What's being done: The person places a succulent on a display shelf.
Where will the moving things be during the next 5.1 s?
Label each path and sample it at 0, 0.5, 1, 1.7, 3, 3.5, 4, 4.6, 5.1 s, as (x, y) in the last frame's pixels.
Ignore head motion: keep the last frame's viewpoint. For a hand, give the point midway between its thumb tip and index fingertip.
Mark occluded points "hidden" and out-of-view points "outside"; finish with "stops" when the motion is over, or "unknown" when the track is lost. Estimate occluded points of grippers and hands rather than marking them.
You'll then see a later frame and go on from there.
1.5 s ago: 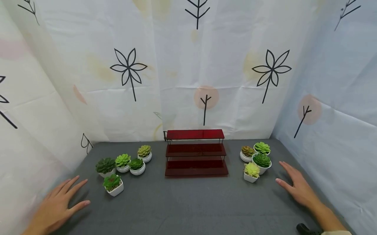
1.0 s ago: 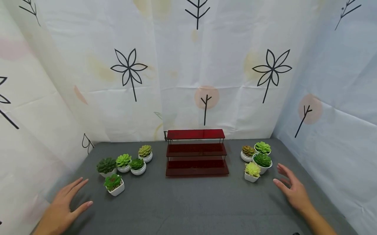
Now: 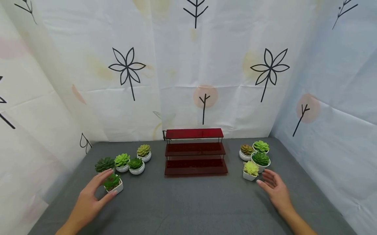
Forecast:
pale yellow-green succulent in square white pot: (250, 170) (250, 170) (251, 170) (250, 170) (236, 162) (229, 149) (223, 136) (215, 128) (208, 126)
left hand: (114, 181) (130, 173) (138, 167) (152, 162) (166, 163) stops
right hand: (261, 175) (256, 173) (253, 171) (252, 172) (238, 162) (231, 149) (225, 136) (217, 128) (210, 127)

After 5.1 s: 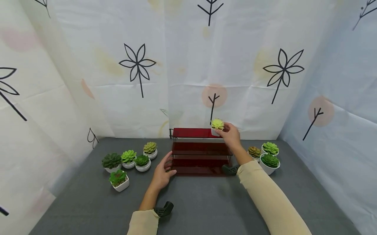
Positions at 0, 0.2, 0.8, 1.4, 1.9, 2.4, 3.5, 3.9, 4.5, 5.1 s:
pale yellow-green succulent in square white pot: (217, 127) (214, 126) (205, 127) stops
right hand: (218, 127) (216, 127) (207, 127) (207, 126) (214, 126) (223, 138) (253, 167) (266, 170) (277, 168) (274, 163)

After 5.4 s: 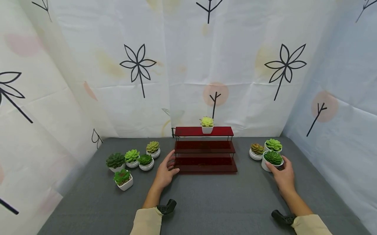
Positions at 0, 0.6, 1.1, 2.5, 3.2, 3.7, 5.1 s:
dark green succulent in round white pot: (272, 161) (268, 161) (258, 155) (235, 126) (229, 125) (226, 125) (225, 124)
right hand: (277, 160) (272, 160) (261, 154) (237, 124) (231, 123) (228, 122) (246, 143)

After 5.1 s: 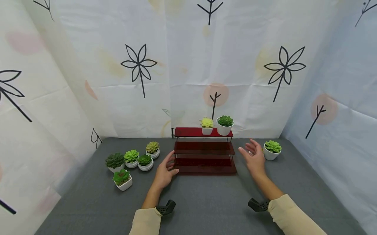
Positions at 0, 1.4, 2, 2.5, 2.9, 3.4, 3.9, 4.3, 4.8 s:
brownish succulent in squat ribbed white pot: (256, 153) (256, 153) (256, 153) (256, 153) (255, 153) (253, 153) (248, 147) (238, 144) (230, 145)
right hand: (245, 144) (262, 156) (261, 155) (259, 155) (259, 154) (255, 154) (249, 148) (240, 145) (231, 145)

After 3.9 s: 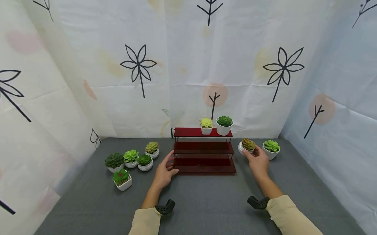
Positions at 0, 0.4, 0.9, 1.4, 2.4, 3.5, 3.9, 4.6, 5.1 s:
brownish succulent in squat ribbed white pot: (247, 147) (237, 144) (229, 145) (222, 144) (209, 144) stops
right hand: (249, 148) (239, 145) (231, 145) (223, 145) (210, 144) unknown

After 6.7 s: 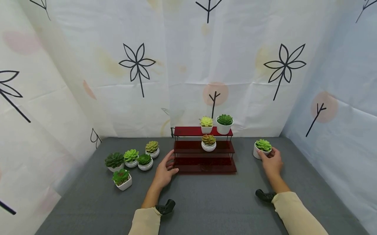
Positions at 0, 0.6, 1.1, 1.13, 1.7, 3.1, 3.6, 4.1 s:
bright green succulent in round white pot: (262, 149) (253, 152) (248, 149) (248, 149) (242, 144) (227, 142) stops
right hand: (267, 150) (257, 153) (252, 150) (251, 150) (245, 144) (231, 142) (231, 142) (234, 149)

